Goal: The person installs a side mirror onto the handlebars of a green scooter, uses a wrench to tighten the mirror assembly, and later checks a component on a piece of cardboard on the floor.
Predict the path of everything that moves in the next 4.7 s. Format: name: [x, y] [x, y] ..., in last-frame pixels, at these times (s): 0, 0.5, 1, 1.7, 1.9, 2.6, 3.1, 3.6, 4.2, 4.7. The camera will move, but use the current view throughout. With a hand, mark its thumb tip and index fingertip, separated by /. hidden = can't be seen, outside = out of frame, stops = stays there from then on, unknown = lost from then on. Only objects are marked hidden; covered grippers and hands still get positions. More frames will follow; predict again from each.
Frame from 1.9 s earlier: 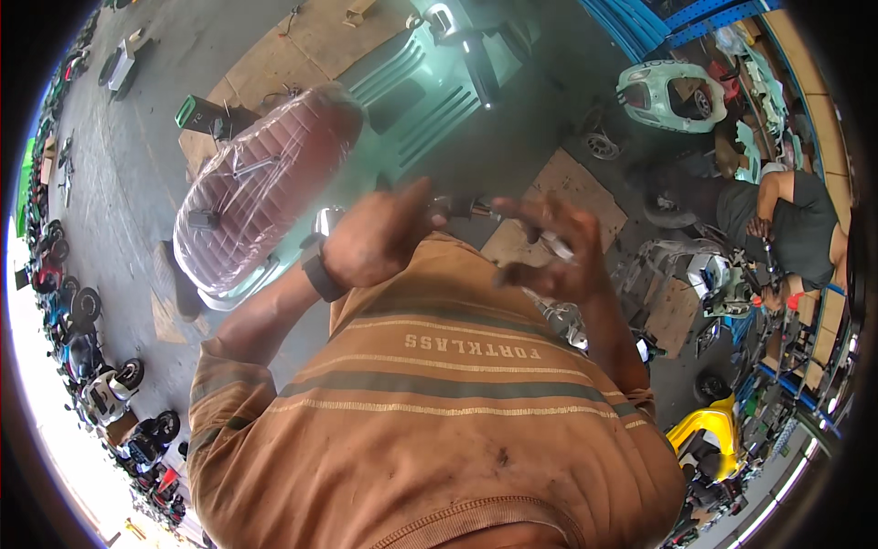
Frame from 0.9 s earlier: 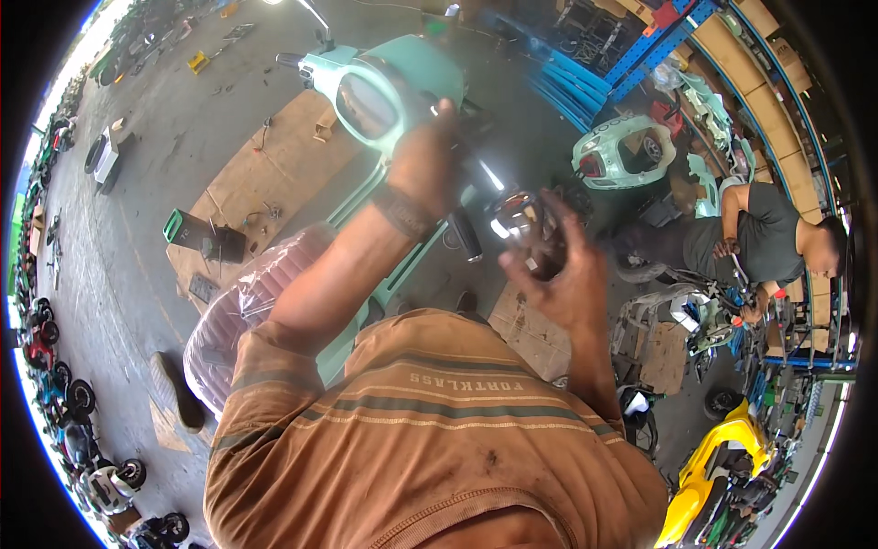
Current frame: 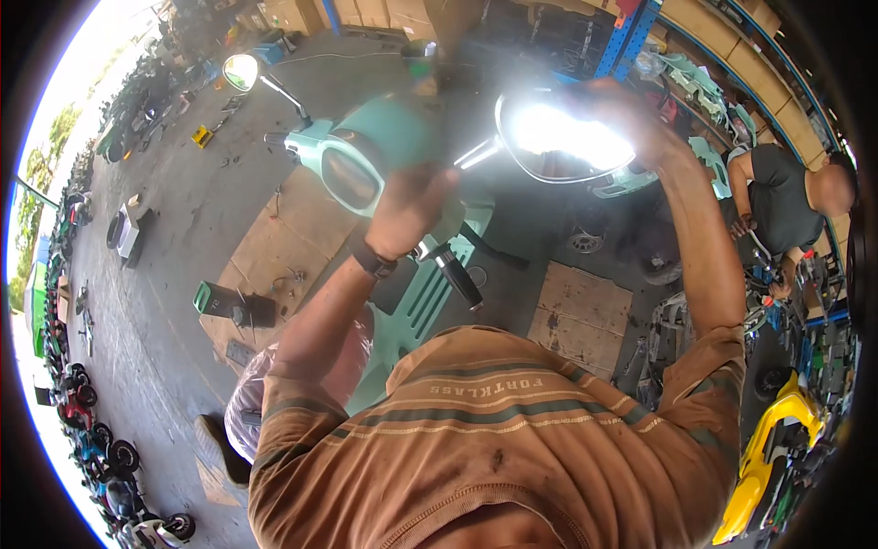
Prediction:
chrome side mirror: [560, 136] [579, 122] [562, 139] [555, 262] [548, 252] [477, 161] [382, 132] [419, 71] [453, 66] [498, 81]
silver combination wrench: hidden hidden hidden hidden hidden hidden hidden [474, 157] [520, 156] [551, 101]
left hand: [454, 172]/[454, 191] [449, 176]/[447, 171] [456, 197]/[456, 183] [456, 200]/[467, 185] [452, 194]/[460, 178] [423, 194]/[423, 172] [393, 234]/[396, 225] [455, 209]/[438, 182] [450, 201]/[442, 182] [457, 189]/[448, 173]
right hand: [563, 99]/[549, 113] [580, 93]/[574, 93] [577, 145]/[575, 115] [510, 200]/[484, 191] [489, 204]/[459, 200] [483, 180]/[459, 169] [450, 183]/[452, 171] [444, 144]/[455, 147] [510, 111]/[496, 110] [549, 51]/[521, 63]

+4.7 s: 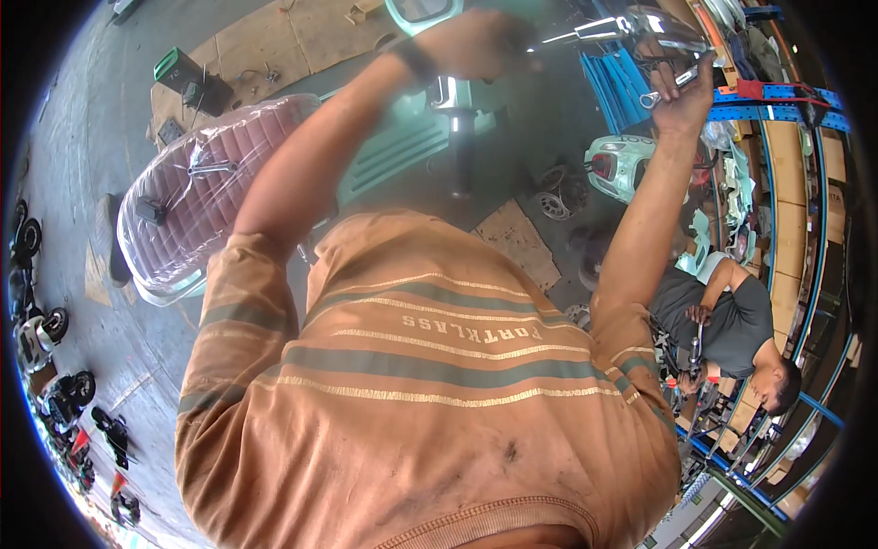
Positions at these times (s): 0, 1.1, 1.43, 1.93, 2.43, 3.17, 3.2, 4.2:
chrome side mirror: [656, 27] [583, 210] [601, 118] outside outside outside outside [666, 191]
silver combination wrench: [675, 84] hidden hidden hidden hidden [563, 98] [563, 98] [596, 175]
left hand: [534, 69]/[533, 50] [527, 76]/[552, 74] [539, 69]/[566, 66] [457, 30]/[482, 18] [421, 52]/[429, 39] [470, 109]/[462, 80] [476, 103]/[470, 73] [524, 96]/[548, 70]
right hand: [713, 56]/[678, 37] [615, 112]/[614, 81] [591, 81]/[570, 59] [540, 60]/[542, 34] [553, 41]/[543, 37] [573, 37]/[566, 42] [573, 38]/[565, 42] [636, 146]/[617, 129]

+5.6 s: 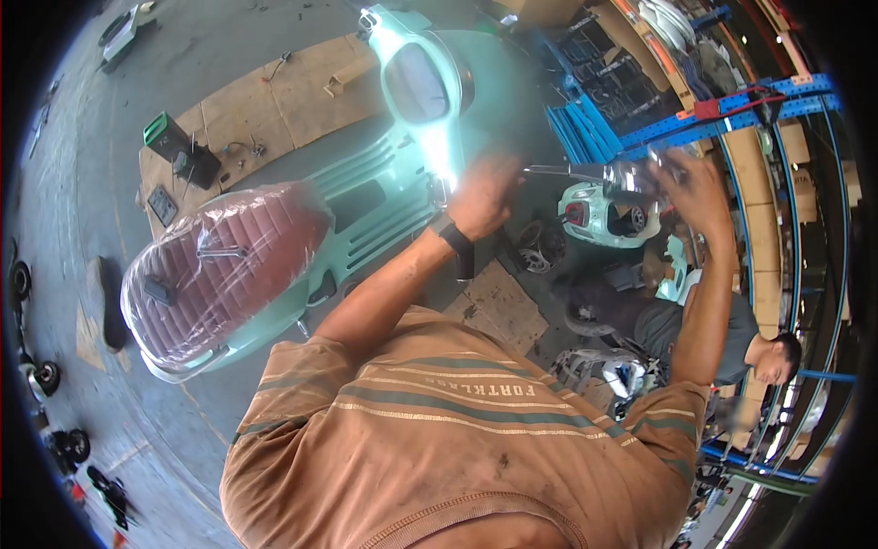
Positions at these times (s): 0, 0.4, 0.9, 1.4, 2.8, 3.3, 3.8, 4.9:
chrome side mirror: [642, 178] [470, 256] [647, 191] [500, 62] [481, 258] [545, 114] [488, 61] [603, 70]
silver combination wrench: hidden [575, 273] [644, 154] [672, 229] [546, 269] [524, 293] [525, 290] [455, 283]
left hand: [515, 184]/[523, 165] [511, 196]/[520, 171] [514, 175]/[511, 157] [523, 164]/[515, 139] [526, 202]/[526, 172] [543, 139]/[539, 121] [473, 132]/[475, 102] [598, 95]/[572, 60]
right hand: [654, 173]/[661, 174] [565, 284]/[551, 263] [643, 169]/[642, 179] [671, 263]/[642, 258] [548, 267]/[532, 280] [523, 293]/[509, 300] [525, 291]/[513, 295] [439, 301]/[459, 273]

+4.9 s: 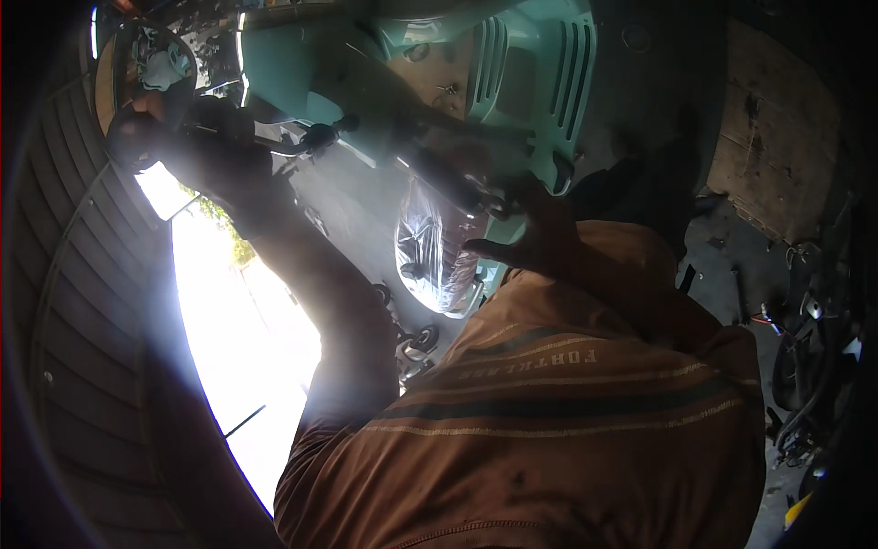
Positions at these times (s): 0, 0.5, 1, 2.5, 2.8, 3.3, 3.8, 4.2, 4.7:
chrome side mirror: [145, 93] [144, 77] [130, 60] [328, 335] [314, 334] [316, 336] [310, 351] stops
silver combination wrench: [497, 199] hidden hidden hidden hidden hidden hidden [419, 199] hidden
silver combination wrench: [427, 226] [427, 226] [427, 226] [427, 226] [427, 226] [427, 226] [427, 226] [427, 226] [439, 247]
left hand: [162, 114]/[171, 92] [184, 92]/[168, 84] [198, 76]/[158, 68] [305, 302]/[295, 246] [301, 318]/[300, 239] [296, 328]/[268, 227] [270, 231]/[258, 203] [403, 257]/[401, 250] [311, 233]/[299, 221]
right hand: [474, 241]/[491, 184] [443, 197]/[436, 153] [446, 187]/[436, 164] [353, 117]/[369, 50] [345, 109]/[371, 57] [356, 143]/[362, 98] [416, 202]/[406, 190] [425, 213]/[416, 208] [434, 251]/[434, 241]

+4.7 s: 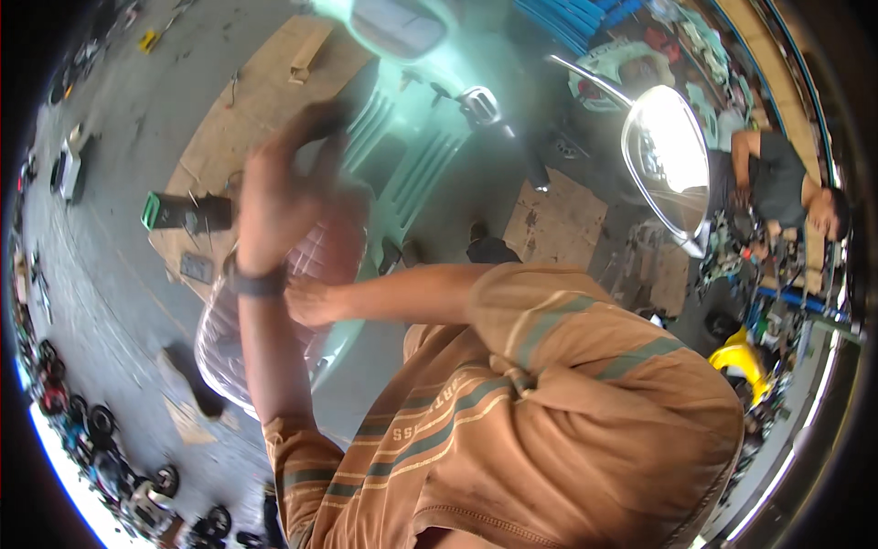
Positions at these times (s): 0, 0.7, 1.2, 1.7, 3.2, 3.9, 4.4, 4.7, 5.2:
chrome side mirror: [667, 165] [667, 165] [673, 141] [652, 149] [651, 175] [661, 160] [661, 158] [622, 202] [624, 204]
silver combination wrench: [354, 278] [554, 270] hidden hidden hidden [504, 82] hidden hidden hidden
left hand: [327, 143]/[331, 113] [507, 52]/[501, 39] [626, 52]/[599, 31] [667, 91]/[604, 77] [602, 75]/[584, 90] [631, 94]/[565, 93] [613, 88]/[569, 90] [560, 83]/[541, 93] [529, 102]/[532, 104]
right hand: [289, 312]/[284, 302] [553, 252]/[538, 240] [570, 99]/[558, 69] [553, 110]/[542, 95] [539, 66]/[523, 71] [527, 97]/[515, 101] [499, 129]/[495, 118] [504, 136]/[487, 138] [511, 160]/[508, 161]

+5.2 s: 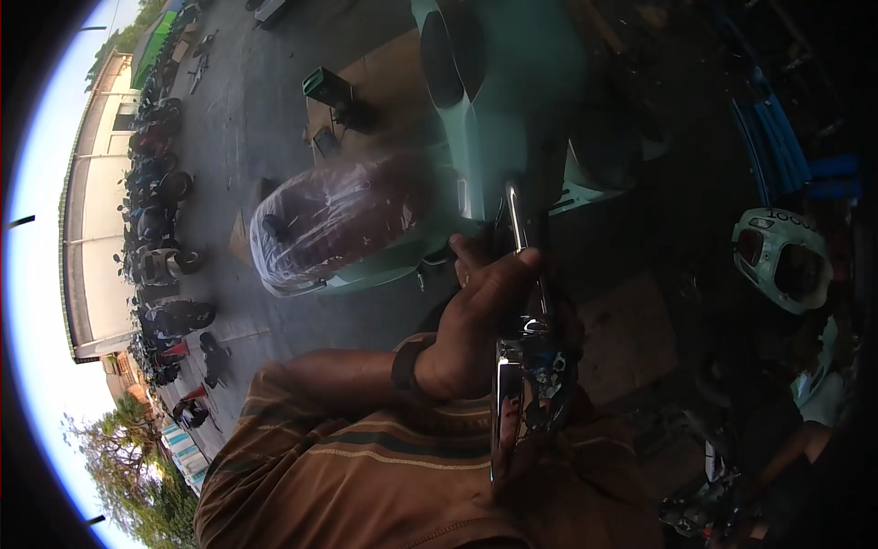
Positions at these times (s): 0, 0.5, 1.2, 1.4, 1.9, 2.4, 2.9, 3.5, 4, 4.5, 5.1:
chrome side mirror: [528, 405] [551, 388] [647, 381] [644, 386] [634, 382] [438, 371] [572, 403] [513, 400] [492, 407] [437, 408] [657, 339]
silver combination wrench: hidden [494, 219] [495, 242] [514, 262] [576, 306] [559, 210] [522, 240] [478, 276] [467, 238] [531, 314] [586, 383]
left hand: [482, 237]/[508, 239] [518, 247]/[543, 257] [577, 249]/[614, 272] [517, 313]/[561, 343] [391, 223]/[412, 235] [441, 277]/[448, 263] [468, 220]/[464, 241] [488, 185]/[488, 197] [501, 191]/[501, 215] [484, 222]/[491, 204] [555, 185]/[580, 173]
right hand: [488, 271]/[494, 269] [450, 236]/[457, 246] [510, 209]/[492, 235] [520, 265]/[509, 267] [579, 323]/[577, 311] [554, 220]/[549, 222] [527, 221]/[510, 226] [464, 237]/[449, 259] [461, 279]/[469, 253] [471, 264]/[471, 263] [603, 357]/[610, 340]

